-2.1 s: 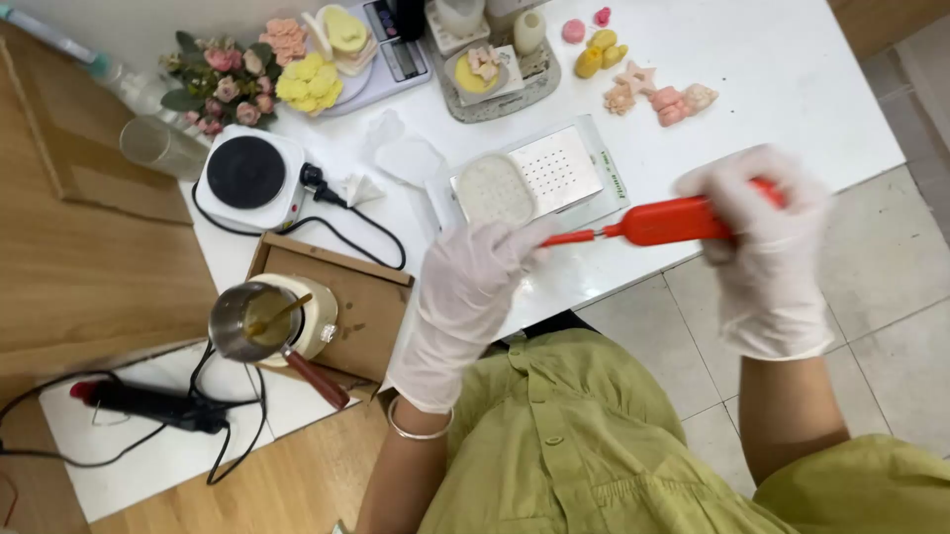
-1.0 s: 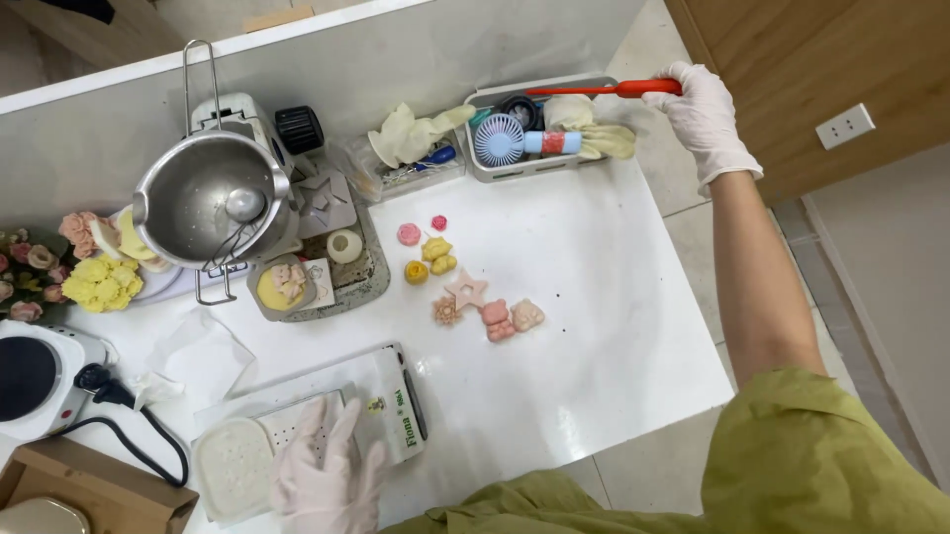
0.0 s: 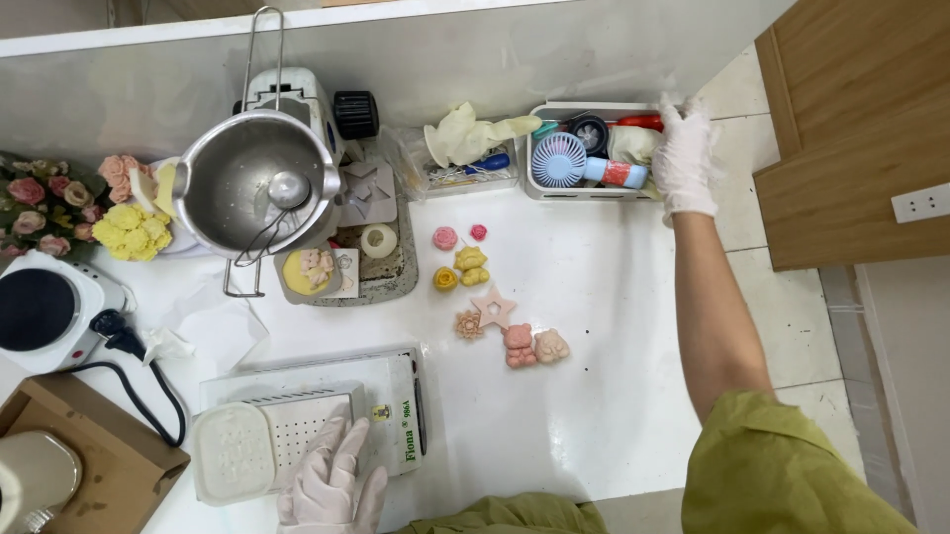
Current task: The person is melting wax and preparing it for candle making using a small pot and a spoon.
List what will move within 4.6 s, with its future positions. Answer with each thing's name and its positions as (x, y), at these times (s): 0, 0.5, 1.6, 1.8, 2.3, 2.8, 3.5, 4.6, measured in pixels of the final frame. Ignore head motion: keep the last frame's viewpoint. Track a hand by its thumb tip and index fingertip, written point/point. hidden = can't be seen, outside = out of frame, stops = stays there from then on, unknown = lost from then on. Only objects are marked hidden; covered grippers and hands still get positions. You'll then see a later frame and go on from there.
left hand: (381, 471)/(360, 423) (410, 512)/(301, 458) outside outside outside outside outside outside
right hand: (669, 129)/(665, 98) (621, 211)/(627, 172) outside outside outside outside outside (28, 502)/(45, 511)

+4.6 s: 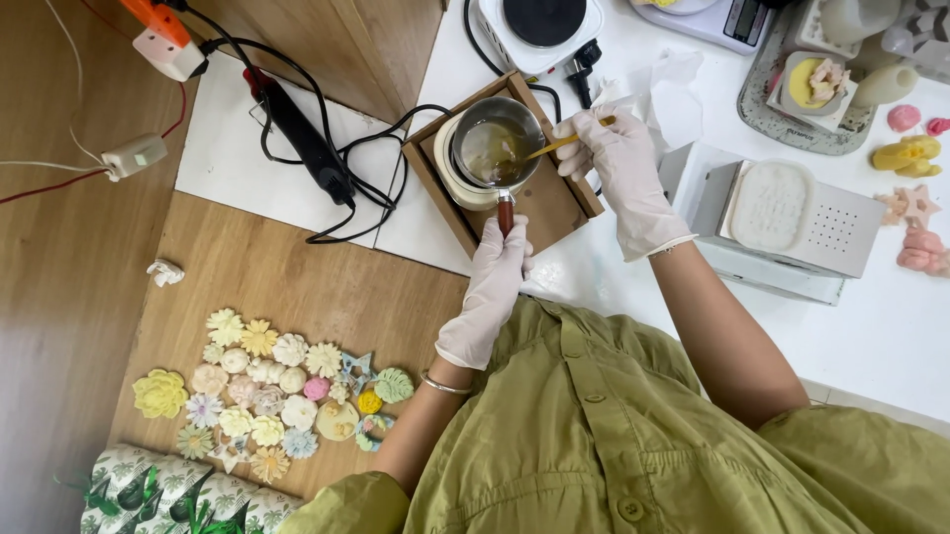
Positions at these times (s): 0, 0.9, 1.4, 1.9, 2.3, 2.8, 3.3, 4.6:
long gold spoon: (561, 142) (589, 139) (795, 185) (859, 232) (889, 210) (556, 150) (550, 153) (861, 236)
right hand: (583, 113)/(567, 131) (643, 106)/(616, 123) (904, 185)/(867, 185) outside/(909, 234) outside/(940, 212) (609, 117)/(578, 137) (613, 114)/(576, 142) outside/(923, 236)

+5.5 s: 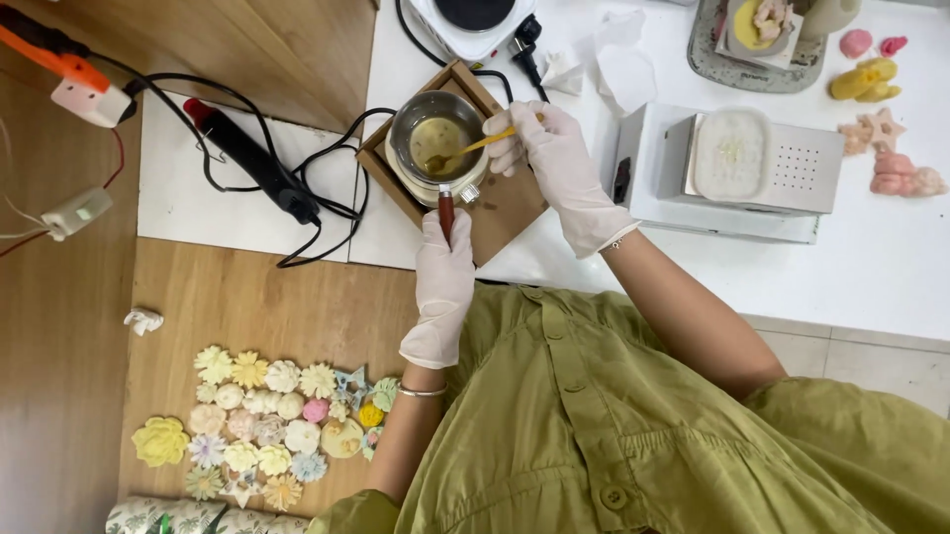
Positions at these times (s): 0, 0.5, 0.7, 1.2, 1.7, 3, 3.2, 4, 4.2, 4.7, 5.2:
long gold spoon: (485, 141) (485, 142) (497, 137) (609, 115) (795, 167) (805, 158) (805, 157) (801, 167) (793, 173) (797, 165) (802, 153)
left hand: (463, 216)/(458, 216) (458, 217)/(463, 223) (461, 217)/(460, 219) (451, 218)/(460, 221) (459, 221)/(459, 217) (461, 218)/(460, 221) (460, 218)/(461, 221) (460, 224)/(449, 216) (455, 231)/(413, 208) (683, 207)/(662, 169) (713, 194)/(691, 158)
right hand: (519, 104)/(495, 128) (532, 98)/(505, 127) (551, 94)/(517, 123) (696, 82)/(645, 102) (894, 164)/(842, 167) (882, 144)/(841, 154) (879, 136)/(832, 152) (876, 144)/(830, 161) (871, 152)/(826, 166) (863, 148)/(822, 162) (857, 138)/(823, 147)

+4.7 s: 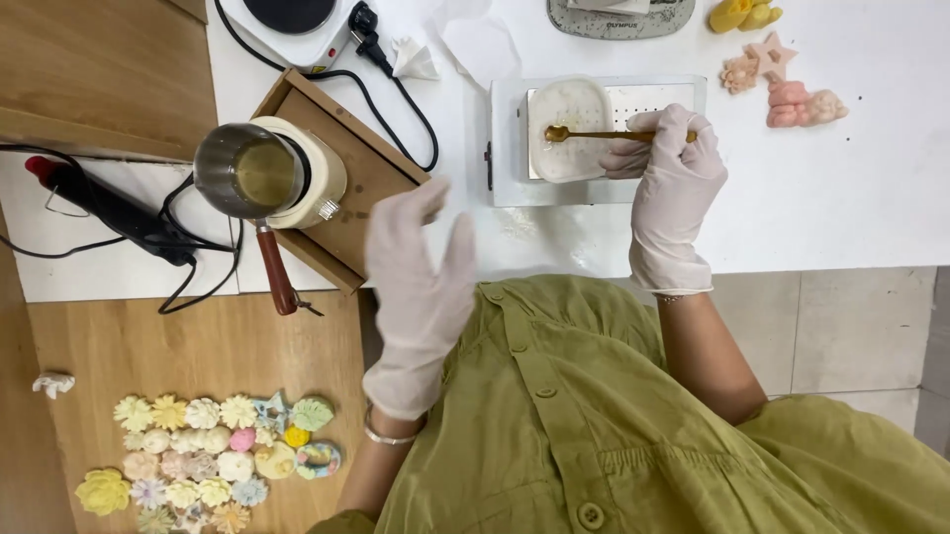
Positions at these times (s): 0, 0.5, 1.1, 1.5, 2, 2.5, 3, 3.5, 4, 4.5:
long gold spoon: (620, 135) (631, 117) (621, 113) (617, 111) (647, 103) (586, 119) (620, 117) (666, 131) (659, 145) (454, 34)
left hand: (470, 223)/(442, 184) (552, 177)/(530, 137) (557, 166)/(532, 112) (556, 166)/(530, 112) (557, 164)/(514, 116) (556, 164)/(527, 116) (557, 166)/(533, 119) (560, 127)/(551, 117) (560, 131)/(549, 119) (463, 233)/(454, 222)
right hand: (679, 106)/(647, 126) (682, 90)/(654, 104) (664, 94)/(640, 107) (651, 97)/(634, 104) (711, 88)/(678, 98) (600, 133)/(599, 132) (681, 106)/(644, 114) (759, 129)/(708, 133) (757, 148)/(700, 147) outside/(463, 15)

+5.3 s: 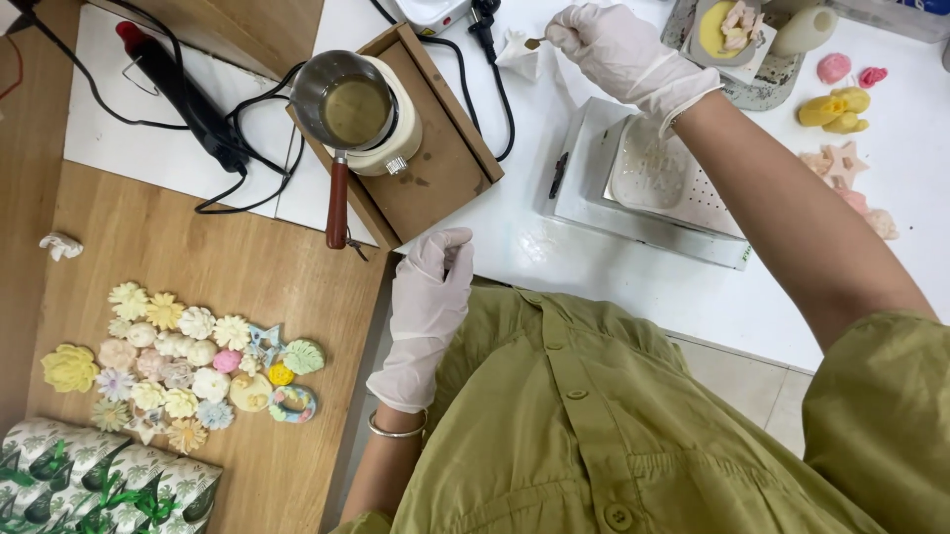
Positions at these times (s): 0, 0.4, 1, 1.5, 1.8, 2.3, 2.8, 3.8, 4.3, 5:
long gold spoon: (555, 39) (504, 35) (430, 107) (430, 113) (482, 104) (749, 157) (789, 179) (487, 124) (486, 128) (722, 140)
small steel pot with wooden handle: (343, 101) (343, 101) (387, 105) (390, 102) (391, 106) (390, 106) (397, 102) (424, 114) (432, 115) (415, 122)
left hand: (469, 251)/(466, 238) (376, 218)/(321, 193) (392, 184)/(412, 200) (397, 187)/(411, 202) (398, 188)/(414, 202) (410, 184)/(421, 197) (418, 171)/(436, 182) (434, 187)/(441, 200) (436, 191)/(439, 198) (429, 193)/(438, 210)
right hand: (549, 34)/(553, 34) outside/(545, 2) (463, 63)/(446, 90) (485, 66)/(456, 96) (557, 62)/(517, 89) (855, 163)/(798, 164) (848, 178)/(812, 181) (532, 88)/(505, 110) (546, 92)/(510, 117) (825, 148)/(772, 149)

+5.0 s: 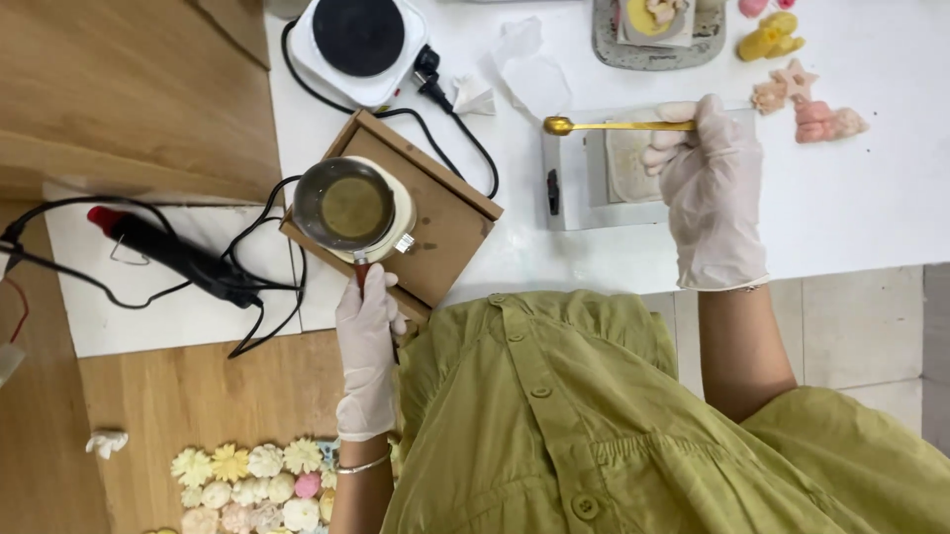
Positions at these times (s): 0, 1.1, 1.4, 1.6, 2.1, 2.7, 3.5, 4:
long gold spoon: (623, 126) (533, 143) (412, 192) (411, 192) (427, 185) (619, 144) (705, 138) (443, 195)
small steel pot with wooden handle: (344, 205) (350, 198) (356, 194) (360, 193) (361, 199) (355, 207) (354, 203) (363, 198)
left hand: (375, 270)/(392, 280) (385, 265)/(398, 273) (390, 261)/(398, 268) (392, 263)/(400, 267) (391, 269)/(400, 271) (386, 271)/(397, 281) (388, 268)/(399, 278) (395, 265)/(401, 274)
right hand: (719, 102)/(672, 119) (605, 115)/(574, 131) (440, 160)/(421, 180) (437, 154)/(422, 176) (471, 133)/(447, 162) (706, 116)/(660, 136) (761, 138)/(726, 139) (501, 150)/(473, 171)

